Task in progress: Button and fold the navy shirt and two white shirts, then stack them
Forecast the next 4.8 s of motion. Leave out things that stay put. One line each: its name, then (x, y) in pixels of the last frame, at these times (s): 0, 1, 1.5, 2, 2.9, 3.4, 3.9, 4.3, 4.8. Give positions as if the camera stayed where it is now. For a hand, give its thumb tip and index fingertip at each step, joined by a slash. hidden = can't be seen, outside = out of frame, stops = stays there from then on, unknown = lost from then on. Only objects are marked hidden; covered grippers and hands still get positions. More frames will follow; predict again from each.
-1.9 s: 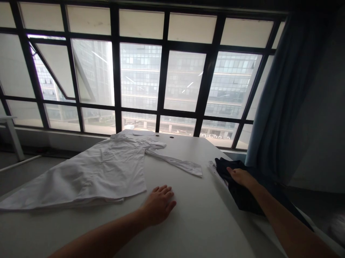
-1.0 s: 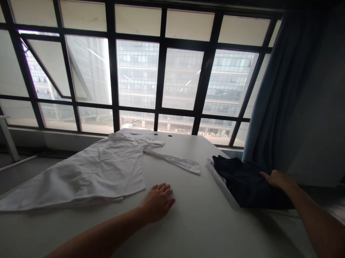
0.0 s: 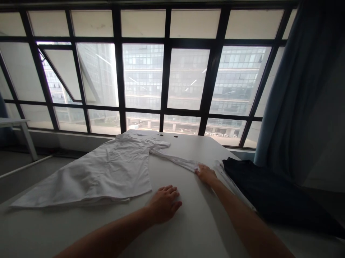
white button-up shirt: (111, 173) (121, 168) (118, 176) (130, 173) (172, 197) (173, 187) (173, 185) (172, 192) (174, 193)
left hand: (180, 202)/(181, 196) (139, 128)/(137, 135) (114, 134)/(104, 144) unknown
right hand: (197, 170)/(199, 165) (195, 172)/(195, 170) (156, 157)/(159, 149) (184, 122)/(186, 114) unknown

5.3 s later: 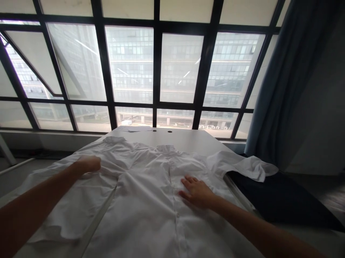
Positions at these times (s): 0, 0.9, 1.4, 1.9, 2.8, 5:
white button-up shirt: (172, 199) (172, 190) (173, 196) (173, 196) (173, 200) (175, 217)
right hand: (178, 189)/(181, 181) (185, 159)/(187, 156) (169, 167)/(172, 167) (172, 161)/(171, 164) (170, 165)/(170, 167) (174, 187)/(173, 185)

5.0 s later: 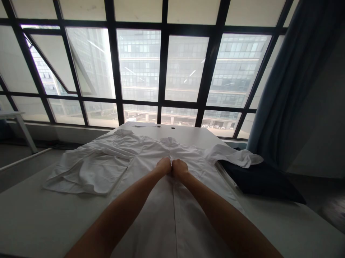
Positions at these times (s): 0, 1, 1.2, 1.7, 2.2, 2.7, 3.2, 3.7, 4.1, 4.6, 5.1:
white button-up shirt: (174, 191) (173, 190) (173, 191) (174, 191) (174, 191) (174, 191) (174, 192) (172, 192) (173, 193) (170, 174) (171, 174)
left hand: (172, 170)/(172, 168) (172, 164)/(169, 169) (171, 165)/(169, 170) (176, 162)/(170, 170) (174, 165)/(169, 170) (172, 166)/(169, 169) (170, 165)/(170, 168) (170, 170)/(170, 165) (173, 175)/(170, 170) (167, 144)/(168, 144) (164, 141)/(165, 141)
right hand: (174, 168)/(173, 167) (172, 165)/(172, 167) (172, 165)/(172, 167) (172, 167)/(171, 169) (173, 167)/(172, 164) (173, 166)/(176, 162) (172, 166)/(176, 162) (172, 169)/(174, 162) (172, 173)/(174, 168) (173, 145)/(175, 140) (171, 143)/(175, 144)

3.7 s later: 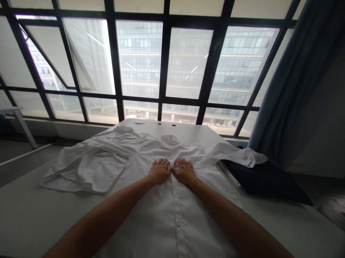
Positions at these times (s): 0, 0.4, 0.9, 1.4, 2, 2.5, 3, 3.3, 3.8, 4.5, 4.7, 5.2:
white button-up shirt: (174, 191) (175, 192) (172, 173) stops
left hand: (172, 168)/(171, 164) (174, 173)/(172, 168) (168, 142)/(169, 142) (165, 138)/(166, 139) (165, 139)/(162, 138) (170, 138)/(169, 140) (168, 143)/(170, 139) (168, 138)/(169, 138) (166, 139)/(167, 140) (168, 141)/(170, 140) (171, 143)/(171, 142) (169, 140)/(171, 143)
right hand: (173, 168)/(175, 160) (173, 171)/(176, 166) (175, 142)/(176, 138) (173, 140)/(176, 141) (177, 151)/(181, 153) (175, 138)/(175, 140) (179, 134)/(179, 136) (180, 137)/(179, 135) (187, 142)/(184, 141) (188, 143)/(186, 138) (187, 142)/(185, 137) (184, 147)/(185, 145)

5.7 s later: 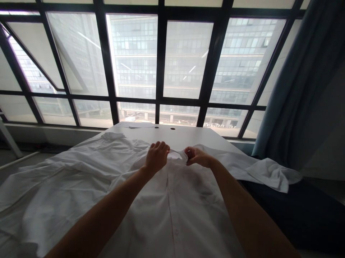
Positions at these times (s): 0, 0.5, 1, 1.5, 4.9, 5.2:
left hand: (169, 152)/(170, 151) (181, 168)/(181, 167) (178, 164)/(179, 166) (176, 164)/(178, 162) (139, 150)/(132, 151) (148, 187)/(150, 178)
right hand: (188, 165)/(185, 155) (186, 158)/(183, 147) (185, 155)/(186, 150) (179, 150)/(185, 154) (161, 179)/(166, 168) (169, 175)/(167, 177)

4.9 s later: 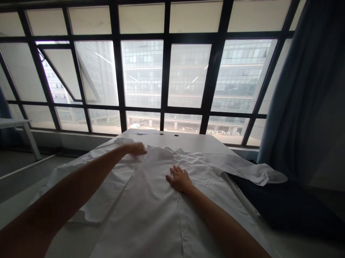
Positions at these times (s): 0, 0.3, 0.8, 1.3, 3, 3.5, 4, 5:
white button-up shirt: (175, 193) (175, 198) (176, 199) (180, 214) (179, 189) (177, 194) (177, 194) (180, 189)
left hand: (149, 151)/(143, 153) (157, 179)/(158, 174) (147, 176)/(139, 177) (191, 185)/(195, 189) (158, 147)/(157, 148) (162, 148)/(161, 148) (160, 149)/(159, 151) (161, 143)/(158, 146)
right hand: (167, 176)/(170, 168) (173, 173)/(171, 175) (176, 171)/(173, 169) (193, 178)/(189, 195) (216, 209)/(209, 204) unknown

